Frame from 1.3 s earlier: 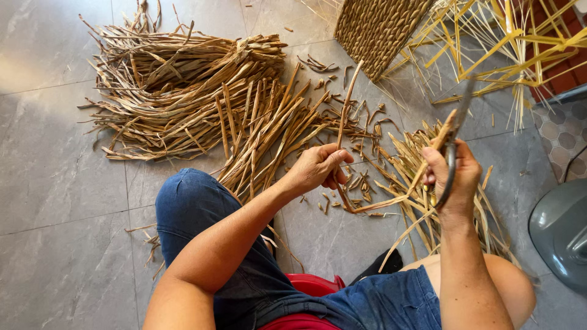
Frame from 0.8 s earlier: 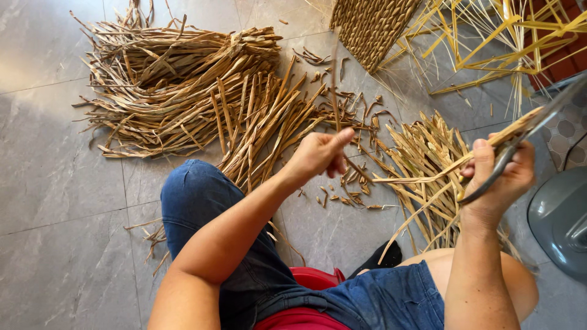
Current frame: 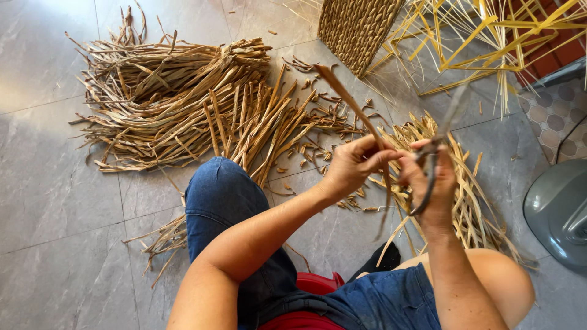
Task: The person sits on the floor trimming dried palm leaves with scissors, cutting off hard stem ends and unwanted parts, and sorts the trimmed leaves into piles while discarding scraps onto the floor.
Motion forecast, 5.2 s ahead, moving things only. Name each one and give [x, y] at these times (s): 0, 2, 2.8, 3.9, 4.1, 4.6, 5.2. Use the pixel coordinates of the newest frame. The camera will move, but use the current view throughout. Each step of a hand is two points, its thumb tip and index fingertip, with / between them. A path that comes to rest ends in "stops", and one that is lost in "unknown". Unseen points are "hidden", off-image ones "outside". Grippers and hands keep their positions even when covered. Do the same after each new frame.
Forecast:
large metal scissors: [435, 145] [472, 151] [460, 161] [407, 154] [406, 146] [463, 132] [388, 162]
dried palm leaf strip: hidden hidden hidden [186, 141] [266, 133] [338, 202] [355, 215]
left hand: [393, 155]/[394, 151] outside [260, 147]/[245, 134] [229, 118]/[213, 119] [277, 129]/[279, 140] [332, 208]/[332, 208] [374, 160]/[374, 149]
right hand: [404, 157]/[413, 145] [449, 166]/[473, 148] [439, 176]/[457, 159] [394, 174]/[406, 151] [388, 164]/[399, 146] [423, 148]/[431, 134] [363, 175]/[381, 154]

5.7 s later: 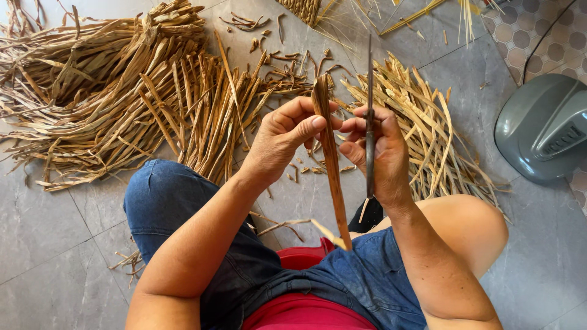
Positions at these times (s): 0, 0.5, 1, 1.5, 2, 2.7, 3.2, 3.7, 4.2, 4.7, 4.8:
large metal scissors: [370, 119] [342, 131] [339, 129] [337, 122] [339, 125] [338, 132] [345, 130] [486, 95] [484, 93] [383, 115] [371, 123]
dried palm leaf strip: [339, 211] [320, 203] [311, 210] [325, 192] [335, 202] [338, 208] [334, 209] [346, 152] [346, 148] [288, 163] [286, 165]
left hand: [319, 118]/[330, 110] [319, 118]/[317, 123] [319, 119]/[317, 122] [319, 116]/[321, 114] [310, 109]/[312, 109] [313, 113]/[312, 113] [315, 115]/[315, 116] [352, 167]/[360, 180] [241, 70]/[252, 66] [300, 119]/[306, 132] [304, 129]/[308, 139]
right hand: [339, 146]/[357, 114] [322, 166]/[344, 120] [323, 162]/[335, 132] [320, 154]/[328, 128] [319, 162]/[342, 118] [317, 162]/[335, 126] [323, 154]/[336, 129] [435, 101]/[449, 90] [444, 106]/[454, 98] [366, 146]/[387, 110] [356, 154]/[373, 115]

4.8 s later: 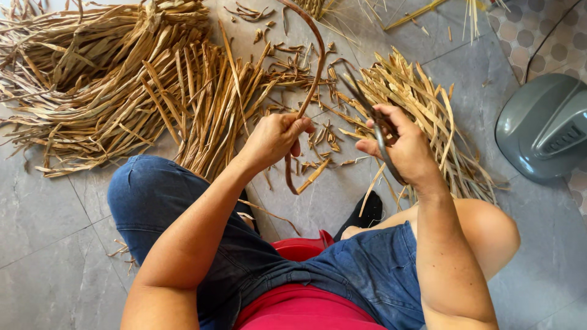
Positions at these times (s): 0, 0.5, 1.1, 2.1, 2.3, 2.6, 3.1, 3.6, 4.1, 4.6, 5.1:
large metal scissors: [374, 116] [368, 118] [357, 125] [475, 119] [441, 125] [421, 129] [390, 85] [346, 133] [374, 140] [356, 123] [360, 117]
dried palm leaf strip: [288, 156] [282, 172] [365, 193] hidden hidden hidden hidden hidden hidden hidden hidden
long dried palm leaf strip: [238, 92] [238, 92] [238, 92] [238, 92] [238, 92] [236, 81] [329, 100] [324, 147] [295, 147] [307, 151] [300, 126]
left hand: [306, 120]/[310, 131] [309, 136]/[302, 148] [378, 229]/[393, 215] [284, 154]/[279, 144] [259, 129]/[255, 113] [259, 118]/[245, 95] [350, 110]/[343, 94] [315, 95]/[322, 82] [311, 91]/[326, 82] [328, 116]/[337, 114] [290, 79]/[301, 84]
right hand: [358, 146]/[376, 109] [355, 136]/[360, 119] [343, 150]/[347, 136] [464, 144]/[477, 121] [440, 149]/[446, 123] [427, 151]/[429, 126] [376, 106]/[386, 88] [340, 144]/[347, 126] [348, 153]/[364, 126] [340, 153]/[358, 117] [337, 145]/[348, 117]

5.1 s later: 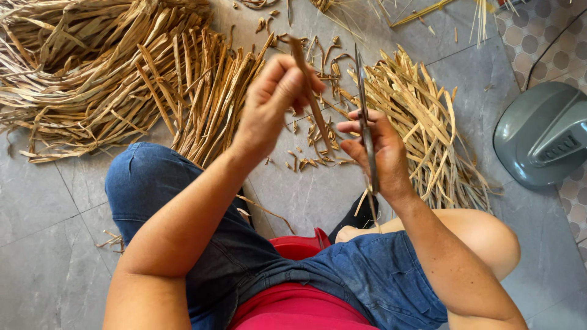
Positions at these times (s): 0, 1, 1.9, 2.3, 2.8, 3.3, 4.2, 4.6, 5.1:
large metal scissors: [364, 117] [280, 205] [374, 100] [275, 212] [350, 133] [498, 118] [418, 118] [406, 112] [404, 112]
long dried palm leaf strip: [327, 142] [266, 173] [245, 190] [287, 175] [390, 148] [473, 125] hidden hidden hidden
left hand: [296, 74]/[306, 80] [302, 94]/[310, 80] [294, 118]/[302, 112] [304, 86]/[310, 80] [308, 104]/[295, 86] [293, 144]/[291, 134] [219, 119]/[210, 105] [227, 115]/[219, 109] [230, 120]/[229, 124]
right hand: [339, 145]/[351, 117] [300, 212]/[287, 193] [354, 123]/[361, 111] [276, 223]/[278, 194] [345, 141]/[352, 124] [482, 130]/[507, 118] [410, 138]/[428, 112] [400, 135]/[416, 105] [396, 136]/[413, 105]

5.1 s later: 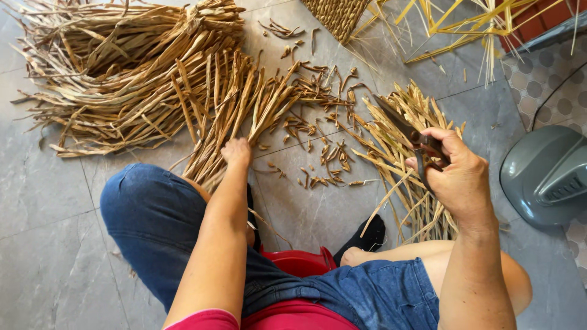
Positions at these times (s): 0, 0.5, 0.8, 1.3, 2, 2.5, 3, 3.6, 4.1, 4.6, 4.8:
large metal scissors: [416, 138] [435, 108] [428, 97] [356, 134] [343, 158] [373, 139] [358, 140] [363, 141] [381, 131] [402, 129] [413, 125]
pair of dried palm leaf strips: [238, 142] [294, 97] [353, 157] [329, 189] [324, 178] [328, 186] [328, 192] [326, 199] [341, 198] [337, 174] [336, 167]
left hand: [247, 134]/[245, 139] [312, 82]/[313, 85] [361, 162]/[363, 162] [342, 124]/[350, 118] [337, 116]/[339, 107] [332, 114]/[335, 112] [339, 120]/[342, 117] [343, 126]/[344, 127] [341, 126]/[356, 113] [355, 139]/[361, 127] [346, 131]/[352, 131]
right hand: [408, 160]/[425, 132] [406, 129]/[425, 108] [395, 122]/[411, 106] [338, 163]/[345, 139] [327, 177]/[334, 158] [340, 168]/[361, 133] [332, 169]/[347, 137] [343, 160]/[348, 150] [348, 151]/[359, 135] [366, 137]/[388, 121] [373, 137]/[393, 120]

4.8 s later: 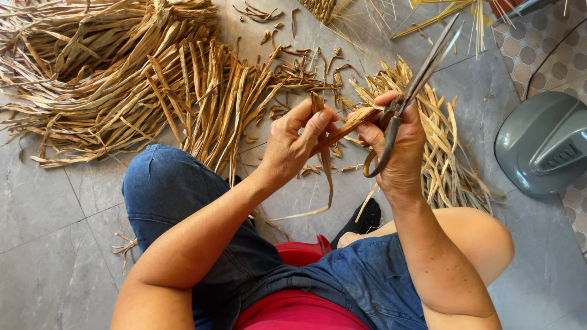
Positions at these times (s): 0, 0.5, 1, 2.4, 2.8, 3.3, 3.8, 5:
large metal scissors: [399, 106] [377, 117] [346, 133] [455, 120] [351, 152] [317, 209] [378, 131] [361, 121]
pair of dried palm leaf strips: [323, 156] [313, 176] [312, 174] [351, 118] [297, 157] [259, 157] [237, 135] [262, 162]
left hand: [330, 118]/[336, 117] [334, 121]/[334, 122] [326, 112]/[324, 113] [328, 99]/[357, 108] [243, 49]/[258, 41] [212, 51]/[230, 44] [260, 92]/[270, 97] [301, 134]/[292, 136]
right hand: [358, 122]/[378, 102] [346, 138]/[360, 107] [320, 155]/[332, 122] [395, 131]/[417, 110] [327, 180]/[329, 158] [314, 226]/[310, 210] [362, 150]/[368, 123] [344, 143]/[353, 121]

